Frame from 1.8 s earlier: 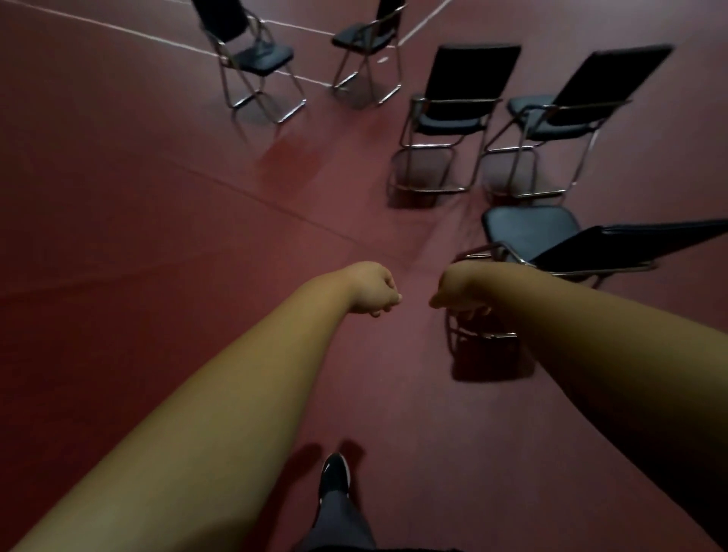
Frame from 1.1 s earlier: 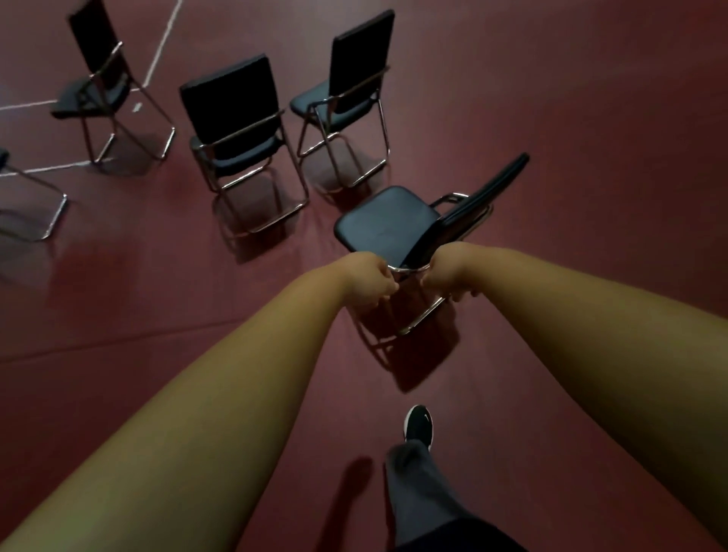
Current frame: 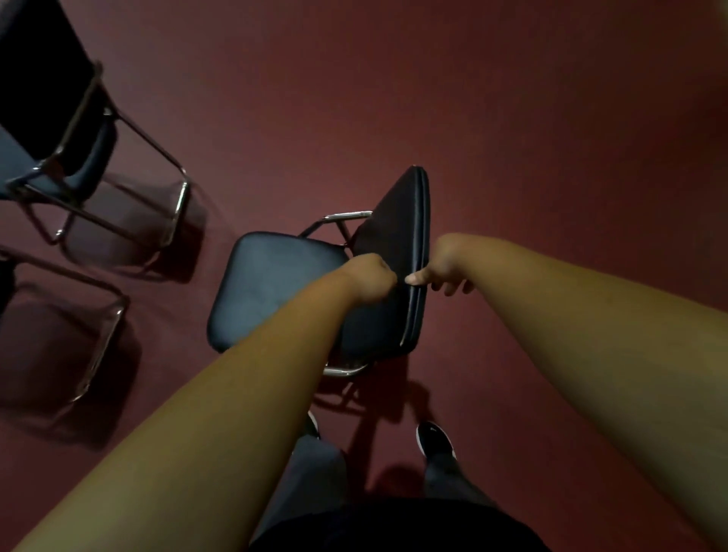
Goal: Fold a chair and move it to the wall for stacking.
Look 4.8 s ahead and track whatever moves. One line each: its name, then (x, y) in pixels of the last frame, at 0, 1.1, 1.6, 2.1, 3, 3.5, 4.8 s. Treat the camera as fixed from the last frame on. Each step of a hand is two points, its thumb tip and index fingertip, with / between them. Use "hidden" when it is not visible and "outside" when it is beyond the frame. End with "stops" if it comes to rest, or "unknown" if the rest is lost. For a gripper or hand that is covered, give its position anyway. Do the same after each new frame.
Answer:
black padded folding chair with chrome frame: (341, 287) (320, 289) (316, 288) (308, 285) (295, 282) (264, 279) (392, 294)
left hand: (387, 280)/(383, 295) (349, 200)/(328, 219) (350, 207)/(325, 226) (314, 226)/(295, 226) (279, 224)/(265, 226) (234, 212)/(251, 227) (420, 275)/(418, 270)
right hand: (406, 281)/(432, 276) (353, 288)/(352, 281) (387, 288)/(384, 299) (358, 278)/(374, 288) (340, 264)/(339, 273) (262, 222)/(271, 254) (439, 229)/(447, 261)

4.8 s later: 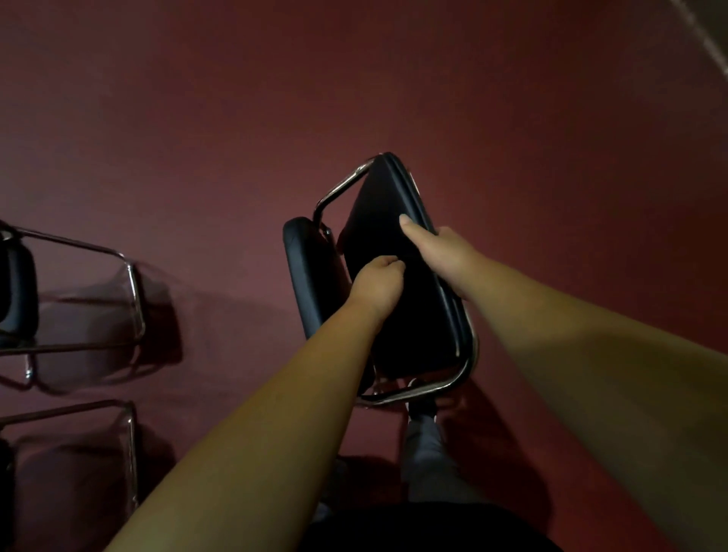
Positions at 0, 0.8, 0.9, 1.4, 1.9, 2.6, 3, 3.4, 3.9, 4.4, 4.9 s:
black padded folding chair with chrome frame: (381, 285) (436, 261) (439, 258) (410, 230) (354, 197) (352, 164) (414, 194) (525, 235) outside outside outside
left hand: (402, 264)/(397, 257) (401, 277)/(389, 228) (403, 271)/(390, 224) (374, 191)/(369, 178) (321, 151)/(342, 87) (332, 126)/(342, 105) (411, 147)/(423, 131) (521, 192)/(539, 172) outside outside outside
right hand: (400, 212)/(421, 235) (456, 212)/(489, 209) (456, 208)/(489, 205) (406, 169)/(436, 158) (335, 140)/(363, 126) (356, 120)/(389, 114) (440, 156)/(472, 163) (553, 215)/(575, 227) outside outside outside

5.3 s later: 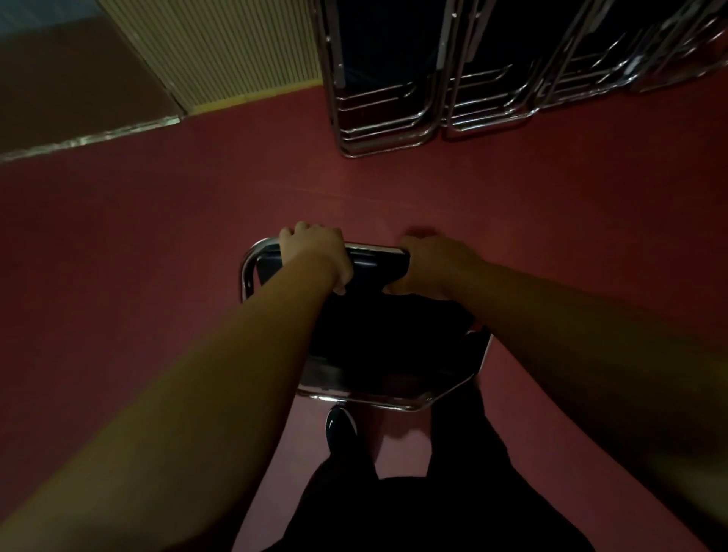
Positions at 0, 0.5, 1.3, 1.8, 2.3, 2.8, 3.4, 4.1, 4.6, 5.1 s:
black padded folding chair with chrome frame: (375, 328) (548, 201) (680, 106) (677, 46) outside outside outside outside outside outside
left hand: (341, 293)/(332, 251) (527, 164)/(519, 128) (667, 65)/(670, 36) (664, 11)/outside outside outside outside outside outside outside
right hand: (383, 295)/(396, 259) (569, 176)/(578, 163) (724, 73)/outside outside outside outside outside outside outside outside

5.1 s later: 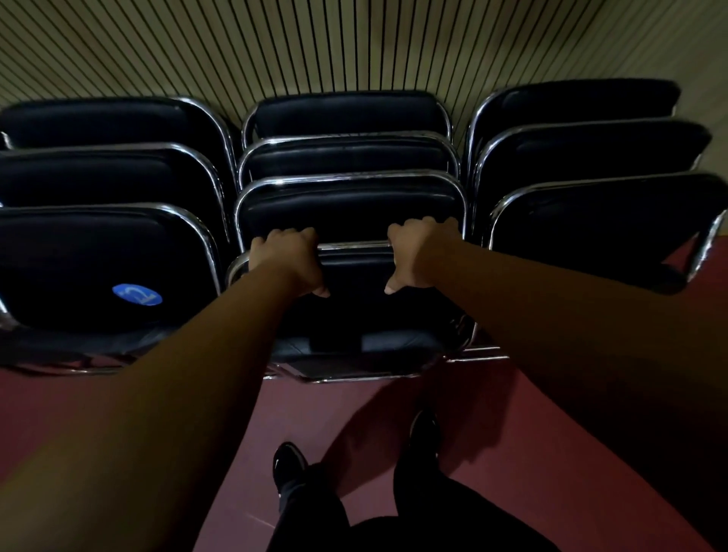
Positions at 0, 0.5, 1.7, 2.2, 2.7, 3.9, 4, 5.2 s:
black padded folding chair with chrome frame: (358, 315) (360, 331) (361, 335) (358, 299) (360, 304) (354, 351) (349, 364) hidden
left hand: (328, 296)/(311, 250) (321, 286)/(298, 248) (327, 407)/(319, 355) (318, 341)/(320, 315) (323, 353)/(319, 315) (287, 408)/(277, 375) (274, 416)/(266, 384) outside
right hand: (388, 295)/(400, 244) (388, 295)/(388, 246) (407, 411)/(403, 351) (410, 333)/(402, 322) (412, 340)/(405, 324) (384, 398)/(383, 369) (372, 408)/(373, 378) outside

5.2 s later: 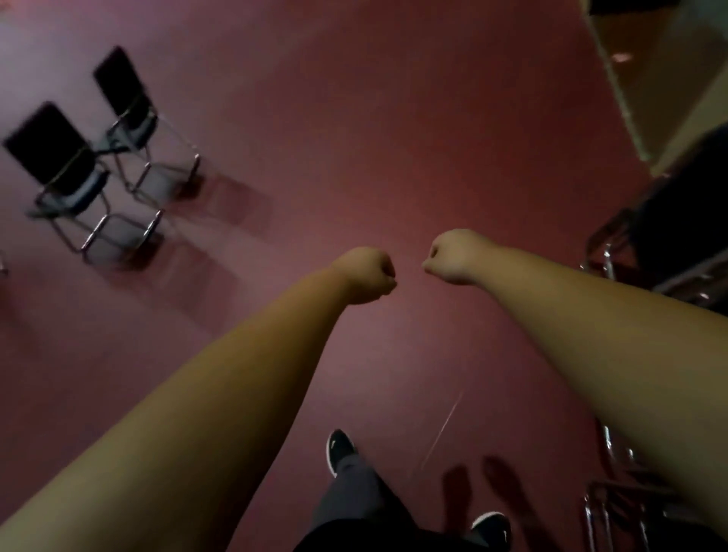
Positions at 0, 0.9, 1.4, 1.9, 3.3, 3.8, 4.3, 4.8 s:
left hand: (391, 283)/(388, 283) (45, 304)/(56, 311) outside outside outside outside outside (19, 115)/(24, 124)
right hand: (423, 265)/(441, 273) (71, 277)/(95, 273) outside/(8, 305) outside/(15, 233) outside outside (4, 119)/(6, 126) (17, 120)/(32, 126)

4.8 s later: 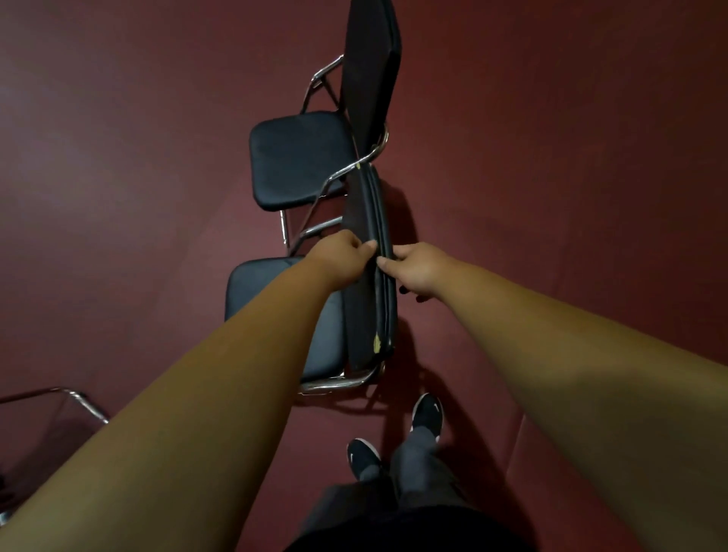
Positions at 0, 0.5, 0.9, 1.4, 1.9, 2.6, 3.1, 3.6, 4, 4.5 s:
black folding chair with worn yellow backrest corners: (330, 298) (310, 299) (306, 301) (309, 305) (280, 304) (261, 310) (275, 307) (350, 294) (368, 285) (367, 290)
left hand: (375, 241)/(360, 254) (297, 229)/(280, 235) (264, 232)/(247, 234) (261, 235)/(244, 236) (232, 242)/(220, 248) (191, 237)/(207, 247) (217, 226)/(257, 240) (339, 223)/(359, 235) (344, 251)/(342, 262) (301, 292)/(265, 259)
right hand: (375, 257)/(381, 254) (327, 278)/(322, 265) (359, 275)/(372, 279) (347, 288)/(376, 286) (284, 285)/(292, 286) (211, 245)/(225, 271) (231, 215)/(263, 256) (352, 189)/(379, 226) (402, 185)/(412, 220) (391, 189)/(403, 230)

